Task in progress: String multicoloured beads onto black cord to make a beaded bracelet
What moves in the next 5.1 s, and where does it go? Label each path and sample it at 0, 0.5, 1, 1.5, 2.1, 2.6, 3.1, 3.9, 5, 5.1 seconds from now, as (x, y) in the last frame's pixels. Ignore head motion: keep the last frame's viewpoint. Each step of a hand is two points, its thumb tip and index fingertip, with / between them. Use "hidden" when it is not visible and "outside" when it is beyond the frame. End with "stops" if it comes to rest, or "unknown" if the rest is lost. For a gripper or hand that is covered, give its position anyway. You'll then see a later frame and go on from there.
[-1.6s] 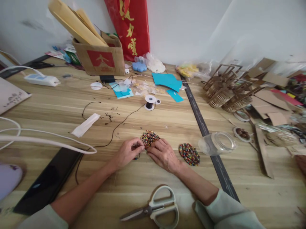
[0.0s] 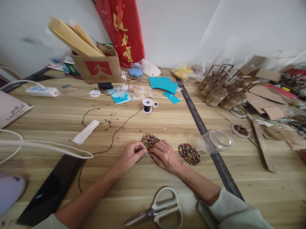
left hand: (148, 150)/(146, 153) (147, 152)/(145, 155) (146, 154)/(147, 157) (146, 154)/(147, 156) (146, 155)/(146, 157) (146, 155)/(147, 157) stops

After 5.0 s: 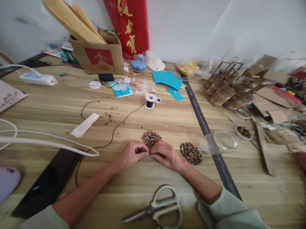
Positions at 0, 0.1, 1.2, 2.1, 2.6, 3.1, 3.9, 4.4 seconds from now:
partly strung bead strand: (139, 151) (139, 151) (139, 152) (137, 151) (130, 157) (129, 156) (128, 153) (130, 153)
left hand: (148, 154)/(149, 156) (148, 154)/(149, 156) (149, 157)/(149, 157) (148, 153)/(146, 154) (143, 142)/(139, 145) (141, 140)/(138, 144) (137, 136)/(135, 141) (139, 138)/(136, 142)
right hand: (151, 156)/(150, 156) (151, 157)/(150, 156) (152, 156)/(150, 157) (153, 156)/(151, 154) (147, 133)/(144, 132) (144, 127)/(144, 129) (137, 143)/(139, 140) (140, 140)/(141, 141)

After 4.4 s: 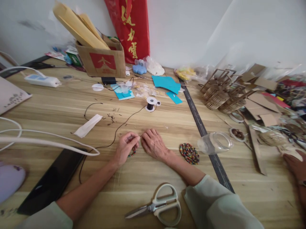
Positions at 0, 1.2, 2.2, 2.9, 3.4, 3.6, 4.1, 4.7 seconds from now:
partly strung bead strand: (132, 152) (133, 159) stops
left hand: (141, 138)/(138, 141) (147, 147)/(143, 149) (148, 148)/(145, 150) stops
right hand: (142, 140)/(143, 142) (147, 151)/(147, 150) (152, 148)/(149, 147) (150, 150)/(149, 149) stops

